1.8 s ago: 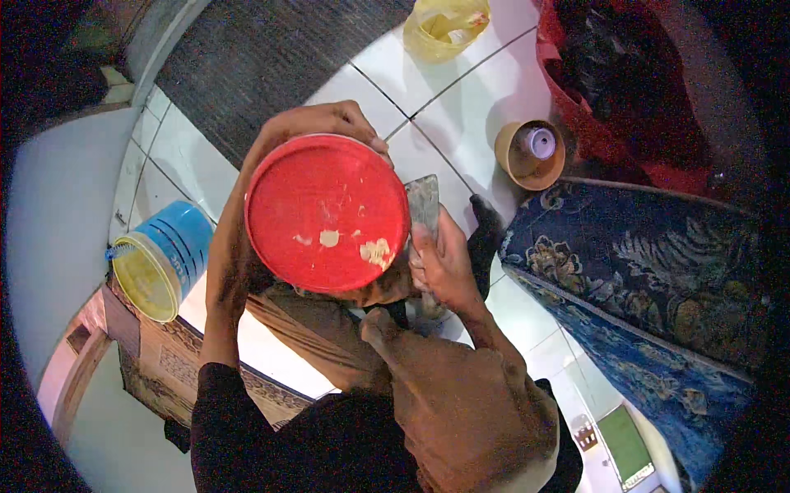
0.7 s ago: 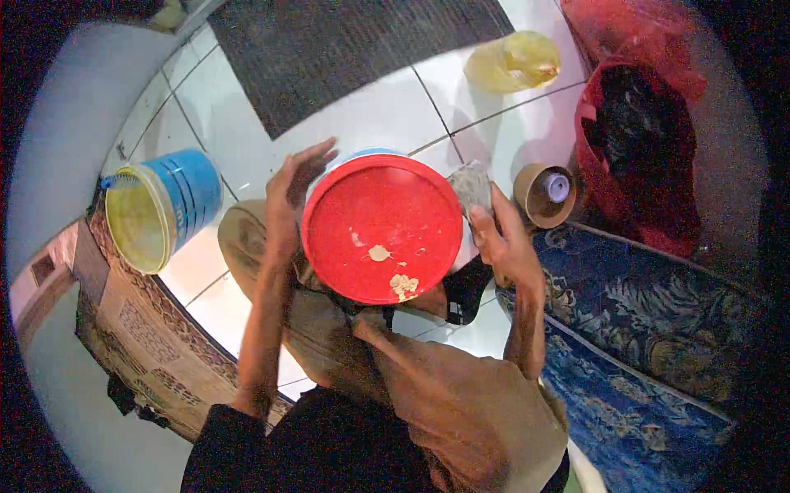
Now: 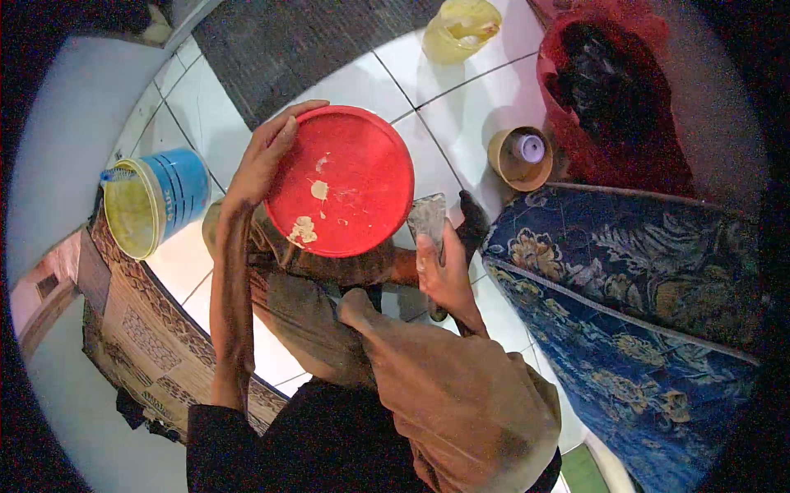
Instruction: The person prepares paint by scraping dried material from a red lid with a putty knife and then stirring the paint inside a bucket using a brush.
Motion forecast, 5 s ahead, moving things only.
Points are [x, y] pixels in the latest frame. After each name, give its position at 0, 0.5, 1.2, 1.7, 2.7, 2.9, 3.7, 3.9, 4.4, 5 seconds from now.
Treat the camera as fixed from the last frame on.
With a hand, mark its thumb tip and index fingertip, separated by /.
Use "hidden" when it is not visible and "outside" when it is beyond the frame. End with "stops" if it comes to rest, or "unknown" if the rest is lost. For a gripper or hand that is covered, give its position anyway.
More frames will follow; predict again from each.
red plastic lid: [337, 181] [348, 197] [357, 207] [352, 203] [358, 199] [378, 224] [384, 233] [386, 232] [382, 353] [274, 44]
white-rimmed paint bucket: [339, 189] [351, 205] [359, 205] [368, 200] [363, 201] [389, 216] stops
putty knife: [431, 240] [439, 198] [441, 163] [459, 191] [450, 192] [448, 164] [497, 223] [489, 232] [542, 289] [445, 23]
left hand: [295, 113]/[323, 110] [331, 124]/[357, 127] [279, 108]/[315, 98] [303, 182]/[304, 154] [282, 97]/[376, 116] [303, 97]/[386, 103] [333, 247]/[292, 211] [359, 247]/[311, 208] [323, 430]/[255, 363] [177, 86]/[200, 38]
right hand: [418, 237]/[418, 226] [431, 195]/[427, 191] [426, 163]/[436, 140] [450, 193]/[444, 186] [441, 191]/[434, 187] [445, 174]/[442, 158] [481, 214]/[482, 206] [456, 225]/[468, 211] [531, 287]/[527, 246] [405, 2]/outside

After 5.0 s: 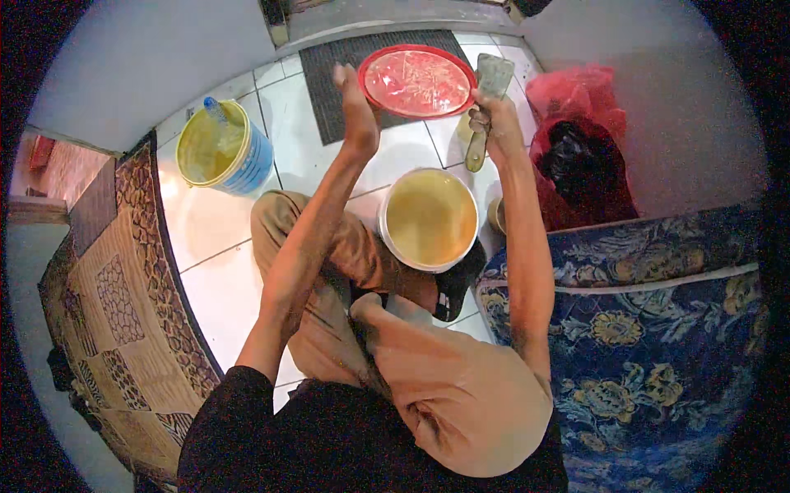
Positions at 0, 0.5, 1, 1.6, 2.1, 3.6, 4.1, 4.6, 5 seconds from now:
red plastic lid: [417, 81] [375, 90] [356, 92] stops
white-rimmed paint bucket: [428, 219] [428, 219] [428, 219] [424, 220] [425, 219] [413, 140] stops
putty knife: [486, 105] [404, 77] [509, 103] [522, 153] [521, 167] [474, 155] [481, 155] stops
left hand: [341, 72]/[356, 56] [345, 103]/[352, 97] [360, 155]/[346, 146] [405, 251]/[398, 238] [400, 246]/[402, 235] [389, 157]/[395, 165] [263, 200]/[275, 186] [220, 303]/[213, 296] [229, 310]/[216, 304]
right hand: [471, 88]/[473, 87] [453, 103]/[457, 102] [540, 148]/[541, 136] [518, 172]/[517, 170] [508, 176]/[505, 179] [482, 174]/[483, 168] [492, 166]/[508, 157] [500, 119]/[506, 114] [498, 123]/[501, 116]

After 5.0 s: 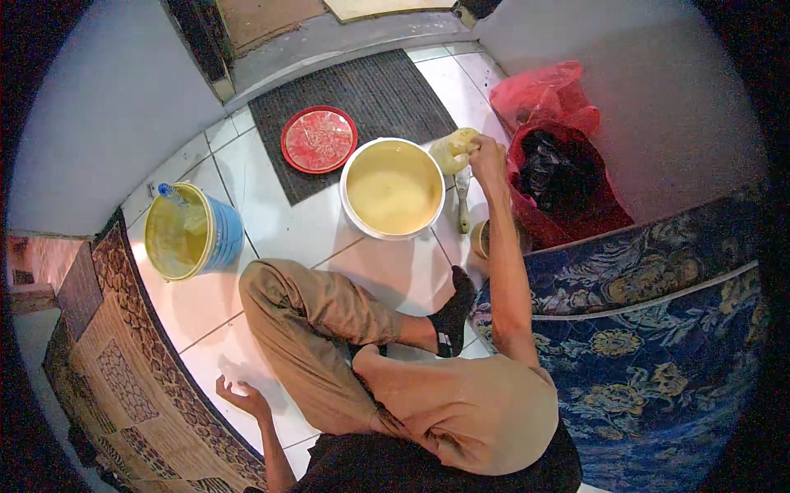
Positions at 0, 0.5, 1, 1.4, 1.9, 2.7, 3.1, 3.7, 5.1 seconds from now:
yellow paint-covered brush: [467, 147] [461, 155] [474, 169] [467, 180] [486, 157] [515, 161] [554, 152] [401, 166] [399, 167]
small yellow plastic cup: [453, 150] [450, 161] [463, 174] [462, 184] [476, 170] [467, 160] [461, 166] hidden [444, 158]
left hand: [237, 380]/[223, 377] [269, 298]/[246, 290] [389, 289]/[386, 279] [392, 295]/[393, 279] [476, 186]/[497, 131] [463, 173]/[479, 123] [452, 182]/[463, 138] [276, 205]/[271, 200] [297, 194]/[291, 187]
right hand: [472, 148]/[474, 138] [466, 159]/[467, 152] [478, 169]/[479, 159] [474, 179]/[474, 170] [489, 165]/[491, 149] [546, 171]/[546, 158] [601, 178]/[602, 166] [430, 162]/[414, 150] [425, 172]/[414, 161]

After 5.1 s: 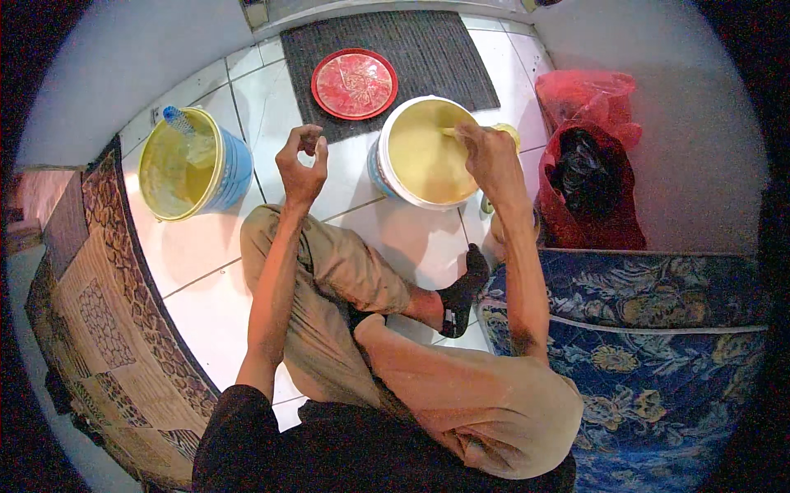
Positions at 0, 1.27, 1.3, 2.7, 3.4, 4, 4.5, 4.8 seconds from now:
yellow paint-covered brush: [454, 132] [454, 151] [454, 151] [456, 130] [443, 136] [455, 152] [455, 149] [462, 154]
right hand: [471, 142]/[461, 128] [480, 154]/[470, 138] [478, 155]/[468, 140] [489, 133]/[489, 126] [476, 137]/[469, 129] [468, 157]/[460, 148] [466, 157]/[461, 144] [473, 153]/[467, 148]

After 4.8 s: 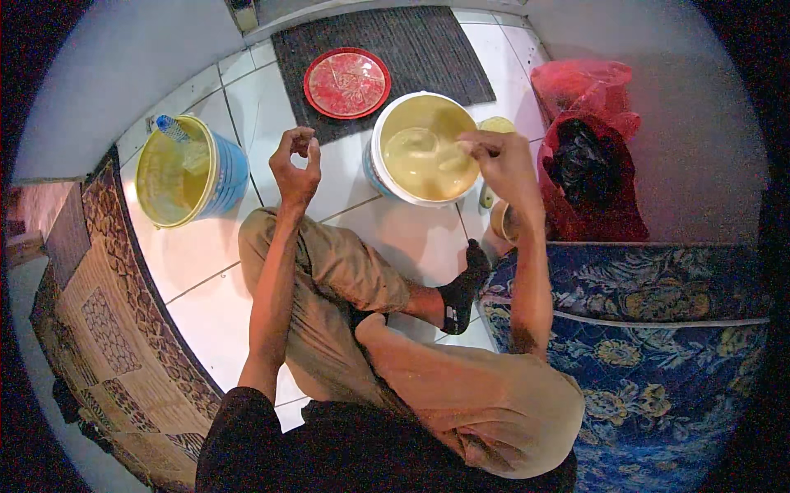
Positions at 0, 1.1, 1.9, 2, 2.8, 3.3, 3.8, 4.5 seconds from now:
yellow paint-covered brush: [457, 149] [446, 130] [448, 134] [449, 137] [443, 124] [447, 145] [447, 152] [452, 140]
right hand: [468, 148]/[461, 143] [482, 131]/[480, 123] [484, 119]/[479, 117] [478, 122]/[473, 117] [472, 125]/[472, 120] [454, 145]/[451, 141] [462, 153]/[460, 147] [469, 147]/[462, 134]

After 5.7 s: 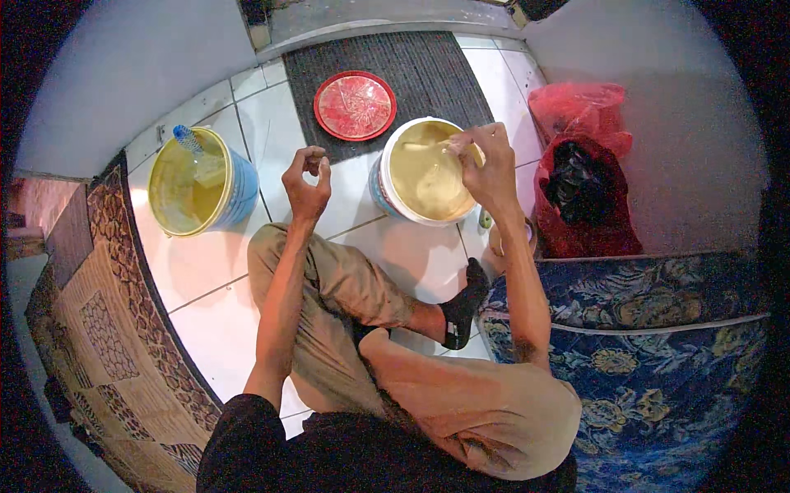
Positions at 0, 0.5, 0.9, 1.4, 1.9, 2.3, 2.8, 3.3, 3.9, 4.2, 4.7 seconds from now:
yellow paint-covered brush: [444, 149] [445, 177] [458, 170] [473, 168] [482, 173] [468, 180] [470, 174] [480, 181] [489, 175] [472, 171] [481, 158]
blue bucket with yellow rim: [201, 182] [201, 182] [201, 182] [201, 182] [201, 182] [195, 181] [210, 160] [244, 135] [243, 153] stops
blue-handled paintbrush: [200, 154] [200, 154] [200, 154] [192, 152] [183, 171] [155, 204] [182, 183] [220, 149] [225, 143] [197, 155] [335, 121]
left hand: [323, 159]/[320, 151] [183, 194]/[175, 187] [165, 145]/[153, 125] [182, 140]/[178, 135] [158, 171]/[153, 162] [138, 213]/[133, 220] [148, 188]/[147, 195] [183, 161]/[178, 169] [175, 157]/[168, 167] [155, 171]/[150, 182] [273, 110]/[260, 118]
right hand: [457, 154]/[455, 144] [466, 172]/[463, 167] [489, 157]/[488, 149] [505, 150]/[500, 143] [510, 167]/[512, 158] [505, 182]/[511, 170] [512, 185]/[519, 178] [526, 199]/[531, 191] [533, 193]/[532, 188] [499, 196]/[492, 201] [521, 195]/[514, 195]

